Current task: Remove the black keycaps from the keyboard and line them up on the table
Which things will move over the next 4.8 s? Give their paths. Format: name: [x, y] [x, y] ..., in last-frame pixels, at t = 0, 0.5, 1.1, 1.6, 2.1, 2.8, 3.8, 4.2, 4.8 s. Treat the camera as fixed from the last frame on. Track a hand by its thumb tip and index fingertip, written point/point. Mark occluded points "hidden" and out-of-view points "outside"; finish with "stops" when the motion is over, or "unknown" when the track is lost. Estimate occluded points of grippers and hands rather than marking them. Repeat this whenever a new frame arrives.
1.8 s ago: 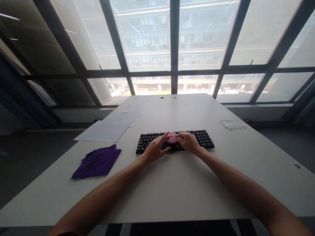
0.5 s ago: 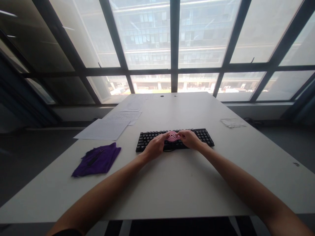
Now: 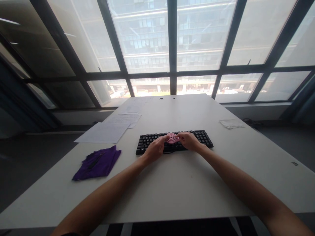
pink round spiral-patterned tool: [171, 138] [172, 138] [172, 138] [172, 138] [172, 138] [174, 141] [175, 140] [175, 139] [181, 132]
left hand: [164, 144]/[171, 135] [164, 143]/[171, 136] [165, 144]/[172, 136] [165, 145]/[175, 140] [165, 145]/[174, 140] [167, 147]/[176, 143] [169, 149]/[177, 141] [171, 149]/[177, 140] [179, 137]/[183, 130]
right hand: [179, 138]/[175, 138] [180, 138]/[175, 139] [179, 138]/[176, 139] [179, 138]/[176, 140] [178, 139]/[177, 141] [178, 140]/[179, 142] [178, 139]/[178, 139] [179, 138]/[179, 140] [184, 132]/[183, 132]

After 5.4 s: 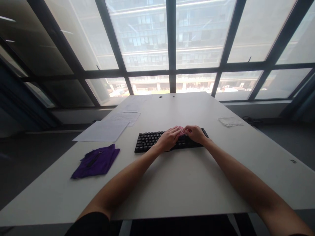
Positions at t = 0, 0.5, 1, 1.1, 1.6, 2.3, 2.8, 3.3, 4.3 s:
pink round spiral-patterned tool: [181, 130] [180, 130] [179, 132] [179, 132] [179, 134] [178, 136] [178, 137] [179, 138] [181, 138]
left hand: [179, 136]/[184, 130] [177, 134]/[181, 130] [177, 135]/[180, 134] [177, 135]/[180, 135] [177, 135]/[177, 138] [177, 137]/[178, 136] [178, 137]/[179, 137] stops
right hand: [184, 130]/[184, 131] [184, 130]/[183, 131] [183, 132]/[183, 133] [183, 132]/[183, 133] [183, 133]/[182, 134] [182, 137]/[180, 134] [182, 137]/[180, 135] [183, 139]/[183, 135] [184, 136]/[184, 135]

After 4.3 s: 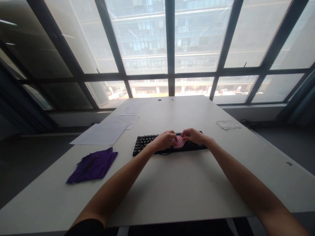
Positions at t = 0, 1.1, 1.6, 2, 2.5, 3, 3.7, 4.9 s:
pink round spiral-patterned tool: [179, 141] [181, 132] [186, 132] [187, 133] [187, 133] [188, 133] [188, 133] [190, 140]
left hand: [177, 144]/[178, 141] [178, 139]/[183, 131] [178, 138]/[183, 132] [183, 136]/[189, 130] [179, 137]/[191, 133] [179, 138]/[191, 133] [180, 138]/[192, 133] [189, 142]/[190, 141]
right hand: [182, 139]/[182, 139] [185, 133]/[183, 130] [191, 132]/[188, 129] [190, 133]/[187, 129] [190, 133]/[187, 130] [191, 134]/[189, 131] [191, 134]/[189, 131] [193, 141]/[191, 138]

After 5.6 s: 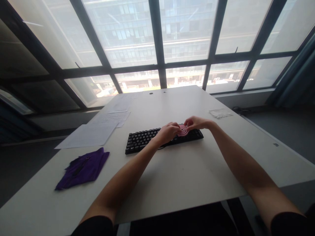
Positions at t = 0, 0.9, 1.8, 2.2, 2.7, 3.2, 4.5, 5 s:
pink round spiral-patterned tool: [182, 130] [184, 133] [192, 123] [194, 125] [194, 125] [193, 126] [194, 129] [194, 131]
left hand: [180, 132]/[183, 132] [182, 135]/[184, 135] [187, 125]/[197, 123] [186, 127]/[196, 125] [186, 126]/[196, 126] [185, 128]/[195, 126] [187, 131]/[198, 132] unknown
right hand: [186, 131]/[184, 128] [187, 134]/[187, 132] [194, 123]/[195, 122] [196, 126]/[197, 124] [196, 126]/[198, 125] [195, 127]/[198, 126] [197, 131]/[200, 128] [197, 132]/[199, 129]

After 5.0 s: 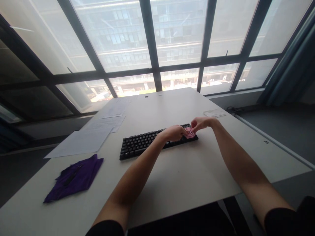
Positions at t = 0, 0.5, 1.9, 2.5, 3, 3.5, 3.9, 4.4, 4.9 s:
pink round spiral-patterned tool: [190, 132] [191, 132] [186, 124] [188, 128] [188, 128] [188, 129] [189, 130] stops
right hand: [192, 133]/[194, 130] [194, 132]/[195, 130] [190, 125]/[192, 124] [190, 129]/[192, 128] [191, 129]/[193, 128] [191, 129]/[194, 128] [192, 130]/[194, 129] stops

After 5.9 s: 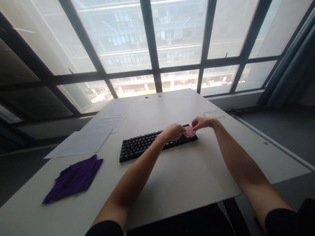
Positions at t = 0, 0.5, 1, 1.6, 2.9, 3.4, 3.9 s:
pink round spiral-patterned tool: [189, 132] [186, 127] [187, 128] [188, 129] [176, 128] [177, 128] [186, 131]
right hand: [192, 132]/[194, 130] [189, 128]/[191, 127] [190, 129]/[192, 127] [191, 129]/[193, 128] [178, 128]/[180, 128] [180, 128]/[182, 127] [189, 131]/[190, 129]

